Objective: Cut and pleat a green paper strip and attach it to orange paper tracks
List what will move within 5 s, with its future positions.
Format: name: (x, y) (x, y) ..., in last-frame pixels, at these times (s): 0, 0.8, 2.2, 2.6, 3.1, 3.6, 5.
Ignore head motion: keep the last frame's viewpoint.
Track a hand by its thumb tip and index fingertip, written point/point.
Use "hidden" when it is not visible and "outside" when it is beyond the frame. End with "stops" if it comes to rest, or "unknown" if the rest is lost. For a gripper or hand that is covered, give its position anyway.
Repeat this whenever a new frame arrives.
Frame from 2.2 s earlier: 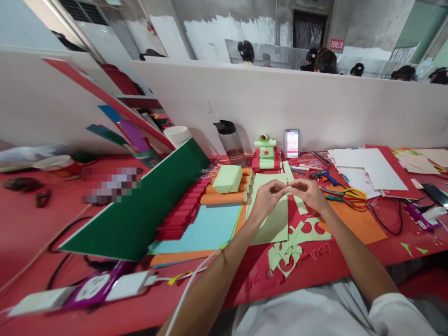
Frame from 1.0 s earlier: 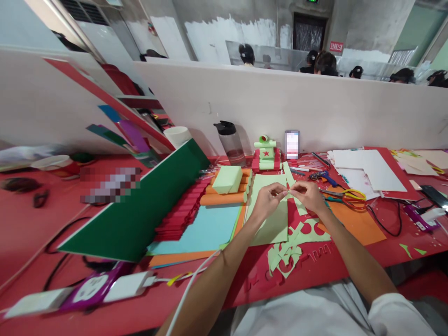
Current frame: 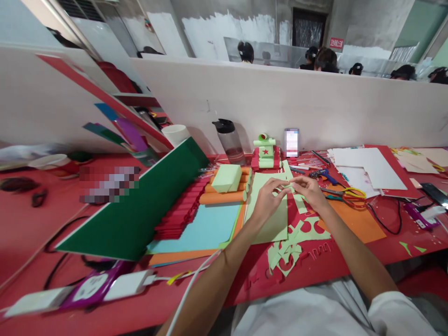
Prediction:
left hand: (290, 189)/(290, 185) (290, 187)/(290, 188) (288, 188)/(289, 192) (291, 190)/(291, 194) (291, 187)/(289, 189) (290, 187)/(288, 186) (290, 189)/(286, 188)

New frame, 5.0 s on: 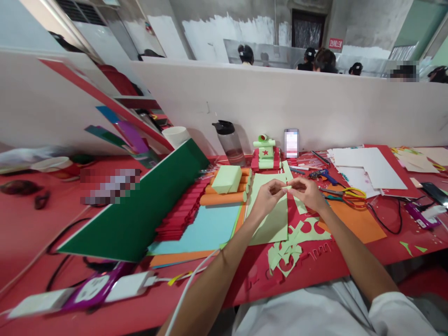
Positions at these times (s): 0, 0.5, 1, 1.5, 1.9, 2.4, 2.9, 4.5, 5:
pleated light green paper strip: (288, 187) (288, 187) (287, 188) (289, 190) (285, 183) (285, 176) (284, 178) (280, 191) (280, 193)
left hand: (290, 189)/(285, 189) (288, 188)/(287, 189) (289, 190)/(285, 193) (292, 196)/(287, 195) (284, 185)/(276, 185) (267, 176)/(258, 176) (264, 177)/(257, 176) unknown
right hand: (288, 190)/(288, 186) (289, 189)/(290, 188) (288, 192)/(286, 188) (289, 192)/(287, 191) (295, 187)/(294, 184) (305, 180)/(304, 178) (310, 180)/(309, 179) (295, 202)/(294, 198) (297, 214)/(291, 204)

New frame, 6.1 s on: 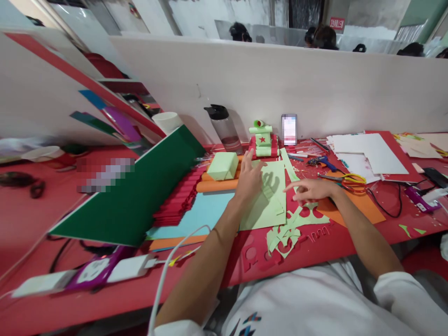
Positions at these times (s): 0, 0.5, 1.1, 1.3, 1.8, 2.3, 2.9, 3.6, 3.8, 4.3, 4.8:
long light green paper strip: (291, 174) (291, 174) (293, 175) (292, 175) (283, 169) (277, 189) (300, 229) (302, 226) stops
left hand: (266, 171)/(269, 168) (297, 205)/(304, 197) (297, 202)/(300, 195) (299, 200)/(302, 193) (275, 170)/(278, 166) (258, 158)/(252, 158) (291, 182)/(290, 179) (292, 177)/(290, 179) (292, 177)/(289, 178) (292, 176)/(289, 179) (290, 174)/(289, 178)
right hand: (292, 200)/(284, 194) (300, 183)/(294, 175) (302, 182)/(298, 181) (301, 182)/(299, 182) (298, 181)/(287, 175) (301, 190)/(293, 198) (291, 179)/(293, 180) (292, 177)/(289, 178) stops

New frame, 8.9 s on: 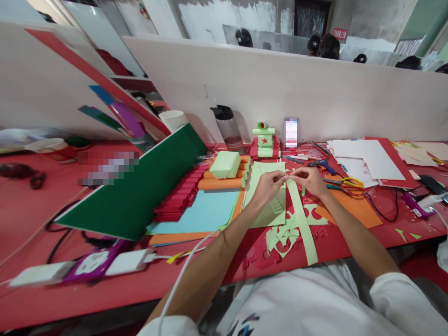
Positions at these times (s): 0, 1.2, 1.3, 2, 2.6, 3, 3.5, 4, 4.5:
long light green paper strip: (302, 219) (301, 214) (301, 214) (301, 215) (301, 216) (301, 218) (301, 218) (298, 210) (298, 210)

